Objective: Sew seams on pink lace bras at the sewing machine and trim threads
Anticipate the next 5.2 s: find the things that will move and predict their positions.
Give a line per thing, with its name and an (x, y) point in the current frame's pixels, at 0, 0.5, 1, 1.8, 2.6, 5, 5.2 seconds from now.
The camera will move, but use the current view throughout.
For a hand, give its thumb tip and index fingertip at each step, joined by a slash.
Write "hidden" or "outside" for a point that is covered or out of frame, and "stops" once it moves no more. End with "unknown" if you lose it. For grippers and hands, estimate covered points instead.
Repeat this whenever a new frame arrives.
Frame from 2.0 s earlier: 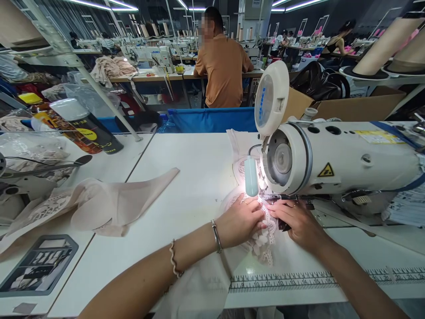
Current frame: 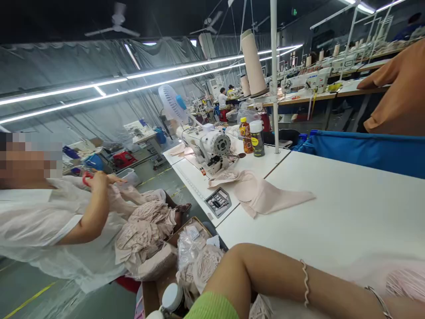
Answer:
pink lace bra: hidden outside (420, 284) (418, 275) (407, 254) outside outside

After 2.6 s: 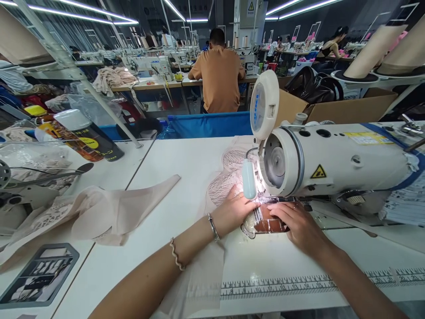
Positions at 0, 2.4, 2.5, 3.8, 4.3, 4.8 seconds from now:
pink lace bra: (224, 184) (237, 215) (253, 252) outside outside hidden
black thread snips: hidden hidden (284, 238) outside outside outside
left hand: (246, 206)/(260, 205) (216, 213)/(219, 219) (230, 245)/(233, 246) outside outside outside

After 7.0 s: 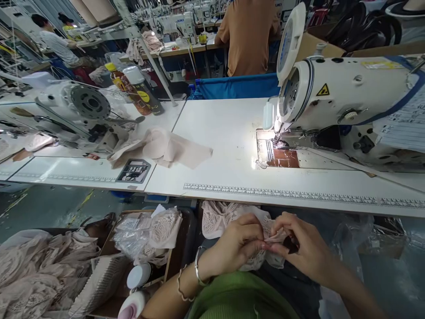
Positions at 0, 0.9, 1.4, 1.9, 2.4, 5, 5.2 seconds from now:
pink lace bra: (262, 241) (263, 243) (266, 241) (262, 243) (262, 242) (231, 231) (231, 231)
pink lace bra: (158, 147) (158, 147) (158, 147) (158, 147) (158, 147) (184, 154) (236, 216)
black thread snips: (291, 244) (305, 231) (305, 228) hidden hidden hidden hidden
left hand: (270, 242)/(263, 251) (262, 236)/(250, 239) (274, 229)/(269, 238) (275, 223)/(272, 233) (272, 226)/(270, 235) (150, 162)/(159, 163) (175, 190)/(183, 185)
right hand: (270, 240)/(274, 238) (283, 223)/(291, 232) (286, 218)/(283, 226) (279, 222)/(274, 228) (272, 220)/(276, 229) (296, 203)/(285, 192) (289, 187)/(276, 187)

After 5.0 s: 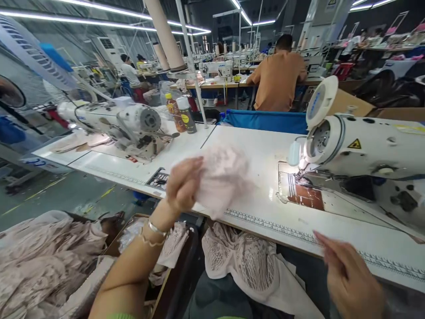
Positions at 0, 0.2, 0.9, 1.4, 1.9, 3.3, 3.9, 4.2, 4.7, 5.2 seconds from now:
pink lace bra: (220, 177) (254, 248) (268, 208) (268, 224) (263, 215) (307, 223) (302, 228) stops
black thread snips: hidden hidden (286, 217) (289, 217) hidden (315, 203) (305, 195) (301, 196) (298, 197) (298, 198)
left hand: (193, 179)/(199, 181) (212, 209)/(222, 206) (267, 220)/(258, 230) (274, 215)/(258, 226) (273, 214)/(269, 233) (302, 220)/(310, 209) (297, 206)/(295, 193) (298, 211)/(296, 191) (297, 211)/(297, 188) (298, 207)/(296, 185)
right hand: (321, 250)/(308, 234) (313, 230)/(297, 226) (279, 215)/(277, 228) (280, 206)/(284, 225) (271, 208)/(268, 216) (330, 203)/(325, 204) (306, 193)/(306, 197) (312, 195)/(299, 185) (309, 194)/(297, 184) (311, 198)/(296, 185)

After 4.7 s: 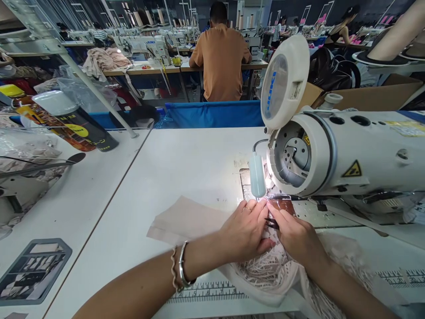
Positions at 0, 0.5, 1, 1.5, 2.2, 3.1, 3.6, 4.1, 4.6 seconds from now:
pink lace bra: (282, 261) (284, 264) (284, 261) (283, 252) (269, 245) (278, 235) (279, 231) (279, 226) (279, 231)
black thread snips: (272, 223) (272, 221) (277, 216) (274, 215) (294, 259) (286, 223) (289, 220) (291, 217) (294, 230)
left hand: (275, 243)/(269, 207) (276, 239)/(267, 203) (273, 234)/(268, 211) (258, 220)/(261, 223) (268, 236)/(263, 228) (274, 239)/(263, 219) (275, 241)/(262, 215) (274, 233)/(264, 214) (279, 242)/(262, 218)
right hand: (285, 218)/(268, 204) (287, 219)/(267, 202) (284, 215)/(274, 206) (285, 211)/(268, 202) (288, 241)/(296, 256) (292, 221)/(269, 205) (292, 215)/(268, 204) (292, 211)/(275, 204) (309, 229)/(271, 211)

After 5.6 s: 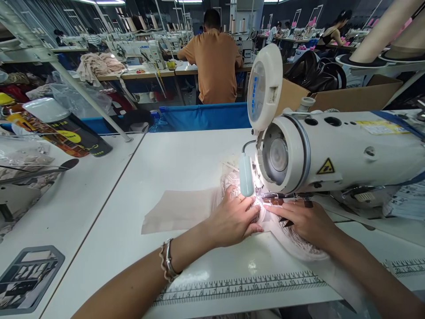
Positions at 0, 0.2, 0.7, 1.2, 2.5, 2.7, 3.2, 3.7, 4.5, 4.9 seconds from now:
pink lace bra: (269, 222) (266, 219) (264, 215) (262, 214) (270, 228) (270, 229) (267, 227) (259, 226) (256, 229) (248, 223)
black thread snips: (287, 222) (283, 217) (284, 218) (281, 218) (279, 213) (279, 217) (277, 217) (275, 217) (282, 224) (279, 223)
left hand: (266, 228)/(256, 212) (265, 226)/(255, 207) (249, 214)/(254, 213) (246, 202)/(249, 207) (260, 221)/(260, 208) (260, 221)/(260, 206) (251, 213)/(257, 201) (241, 203)/(253, 198) (259, 218)/(262, 219) (257, 212)/(257, 211)
right hand: (295, 216)/(265, 207) (291, 213)/(262, 203) (290, 216)/(263, 201) (288, 216)/(263, 202) (283, 208)/(267, 201) (284, 207)/(262, 202) (284, 210)/(260, 201) (282, 209)/(261, 201) (286, 214)/(265, 213) (289, 214)/(261, 206)

